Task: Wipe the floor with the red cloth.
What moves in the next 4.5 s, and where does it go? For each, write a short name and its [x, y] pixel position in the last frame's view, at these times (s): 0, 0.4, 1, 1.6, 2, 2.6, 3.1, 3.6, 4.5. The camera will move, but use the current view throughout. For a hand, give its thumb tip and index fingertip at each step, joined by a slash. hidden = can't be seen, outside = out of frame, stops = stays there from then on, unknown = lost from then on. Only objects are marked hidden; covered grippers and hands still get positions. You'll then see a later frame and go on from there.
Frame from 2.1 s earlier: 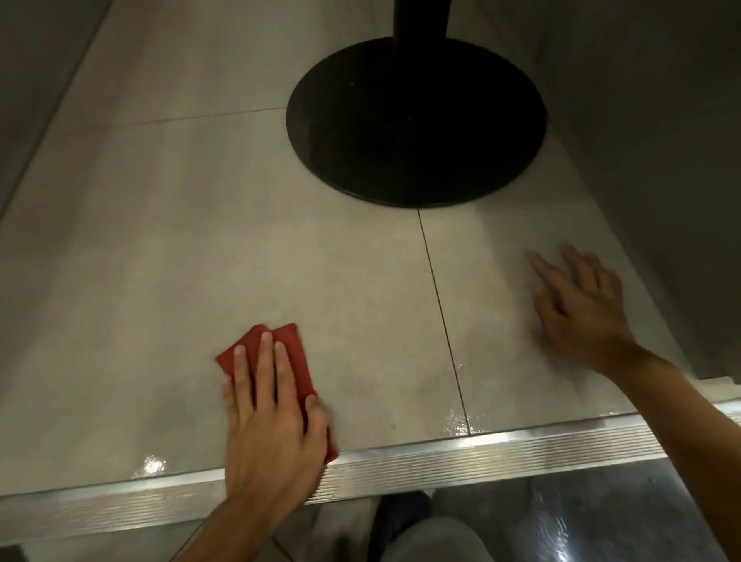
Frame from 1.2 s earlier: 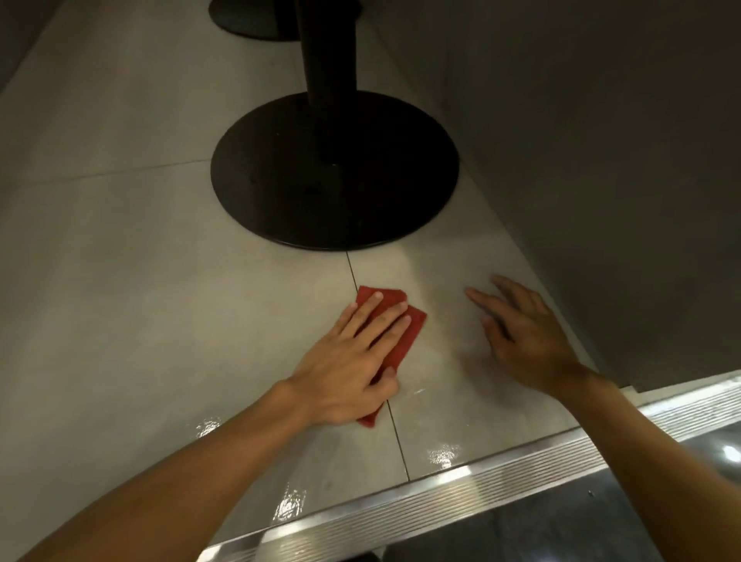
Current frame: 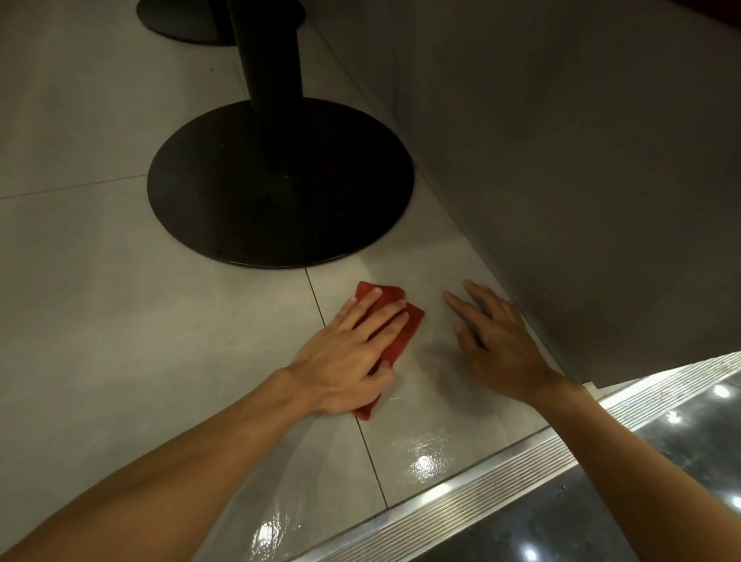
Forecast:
red cloth: [377, 337] [345, 337] [328, 335] [373, 309] [388, 299] [429, 328] [434, 342] [461, 357] [477, 346]
left hand: [394, 359]/[405, 307] [359, 361]/[373, 304] [348, 351]/[347, 295] [348, 288]/[357, 253] [307, 341]/[298, 292] stops
right hand: [460, 323]/[448, 292] [461, 322]/[448, 294] [457, 323]/[447, 293] [395, 293]/[392, 274] [375, 295]/[378, 257] [418, 346]/[400, 317] [422, 355]/[396, 335] [444, 367]/[424, 345] [451, 346]/[438, 314]

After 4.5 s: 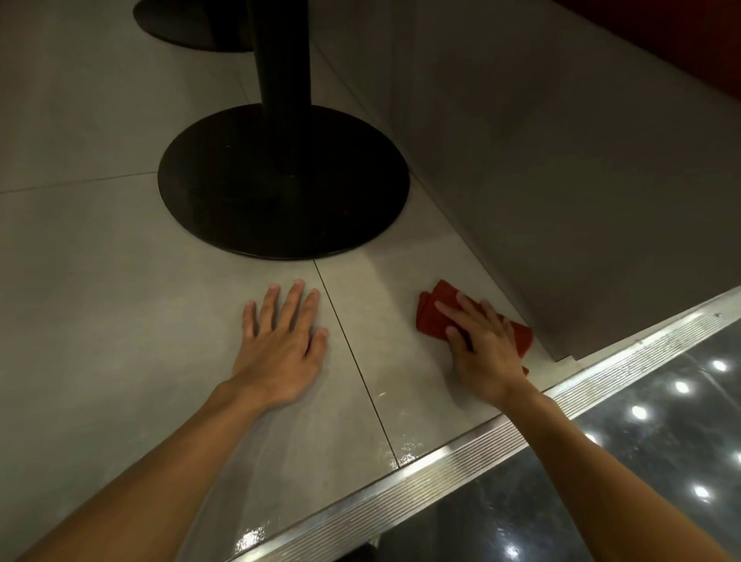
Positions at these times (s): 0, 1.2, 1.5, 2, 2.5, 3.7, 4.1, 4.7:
red cloth: [472, 327] [472, 350] [398, 394] [405, 395] [290, 454] [240, 490] [199, 399] [190, 438]
left hand: [322, 325]/[312, 285] [321, 327]/[312, 285] [320, 326]/[311, 286] [318, 326]/[311, 285] [260, 358]/[282, 330] [294, 492]/[294, 445] [248, 397]/[251, 364] [238, 441]/[250, 402]
right hand: [449, 327]/[437, 300] [451, 359]/[436, 331] [376, 412]/[350, 386] [388, 413]/[359, 388] [323, 400]/[295, 392] [323, 344]/[298, 331] [335, 332]/[320, 312] [336, 333]/[320, 315]

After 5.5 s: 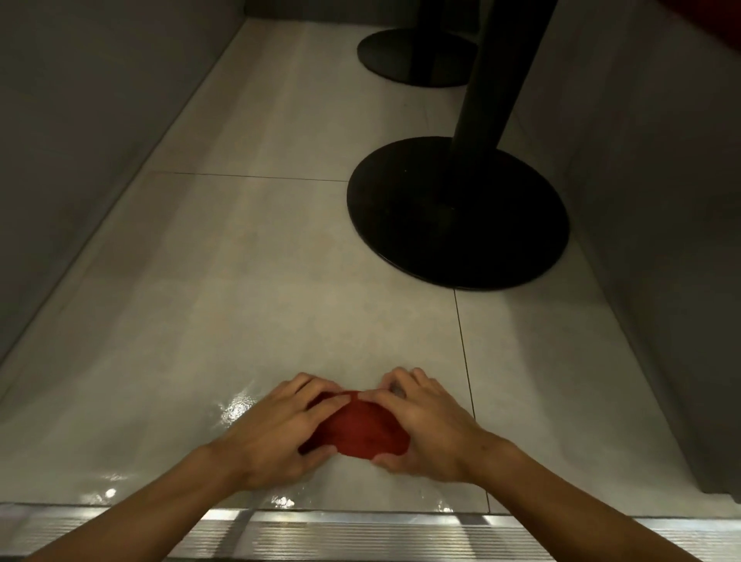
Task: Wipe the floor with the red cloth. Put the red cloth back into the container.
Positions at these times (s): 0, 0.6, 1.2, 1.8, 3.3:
red cloth: [353, 425] [284, 267] outside hidden hidden
left hand: [339, 451]/[353, 397] [258, 287]/[269, 261] outside unknown
right hand: [372, 455]/[357, 387] [311, 271]/[312, 245] outside unknown

